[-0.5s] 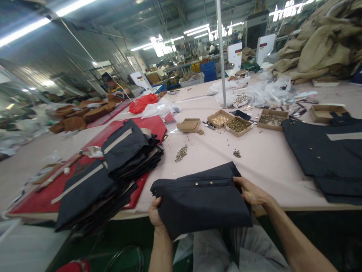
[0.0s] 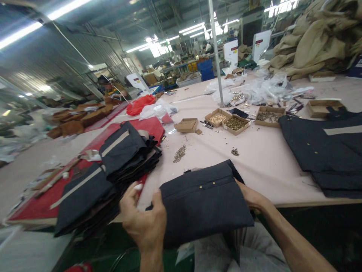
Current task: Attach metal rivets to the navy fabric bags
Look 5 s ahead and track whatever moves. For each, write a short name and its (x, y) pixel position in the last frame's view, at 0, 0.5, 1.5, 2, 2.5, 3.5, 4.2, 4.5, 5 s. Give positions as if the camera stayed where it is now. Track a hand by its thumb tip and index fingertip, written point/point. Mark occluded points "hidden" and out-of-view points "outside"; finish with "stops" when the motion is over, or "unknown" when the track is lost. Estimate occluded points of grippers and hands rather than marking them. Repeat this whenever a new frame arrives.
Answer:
navy fabric bag with beige trim: (203, 204) (206, 217) (208, 206) (207, 211) (205, 202) (204, 207) (203, 203) stops
thin black strap: hidden (248, 185) (194, 169) (196, 170) (192, 166) (199, 184) (198, 179) stops
left hand: (159, 193)/(141, 185) (267, 238)/(257, 235) (203, 188)/(203, 181) (206, 188)/(207, 181) (208, 178)/(207, 176) (217, 192)/(216, 189) (215, 183)/(212, 186) (219, 182)/(212, 185) (218, 181)/(213, 184)
right hand: (229, 192)/(222, 180) (229, 197)/(220, 183) (230, 195)/(225, 184) (232, 195)/(228, 190) (229, 201)/(217, 178) (228, 185)/(222, 182) (227, 178)/(228, 178) (227, 178)/(227, 178) (226, 179)/(228, 181)

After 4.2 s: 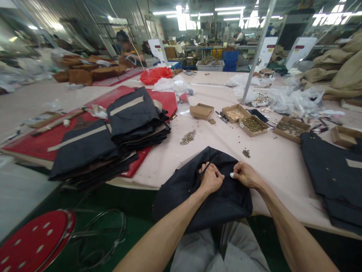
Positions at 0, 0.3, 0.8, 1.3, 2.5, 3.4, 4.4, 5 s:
right hand: (235, 175)/(236, 175) (235, 175)/(235, 175) (234, 176)/(236, 178) (249, 161)/(248, 160) (247, 166)/(247, 166) (232, 180)/(230, 181) (229, 179)/(230, 176) (228, 179)/(230, 175)

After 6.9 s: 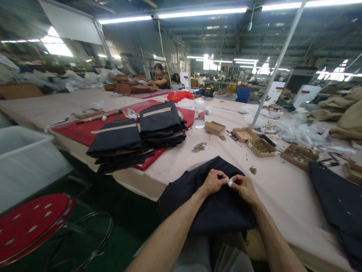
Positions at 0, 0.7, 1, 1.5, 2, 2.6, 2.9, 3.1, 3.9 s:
left hand: (229, 181)/(228, 181) (226, 176)/(227, 179) (226, 175)/(226, 177) (229, 180)/(228, 182) (230, 184)/(229, 185) (231, 187)/(231, 188) (232, 188)/(232, 189) (234, 189)/(232, 189) (235, 188)/(234, 187)
right hand: (230, 184)/(232, 184) (232, 184)/(230, 178) (229, 189)/(227, 186) (234, 185)/(232, 182) (235, 184)/(233, 184) (241, 191)/(239, 189) stops

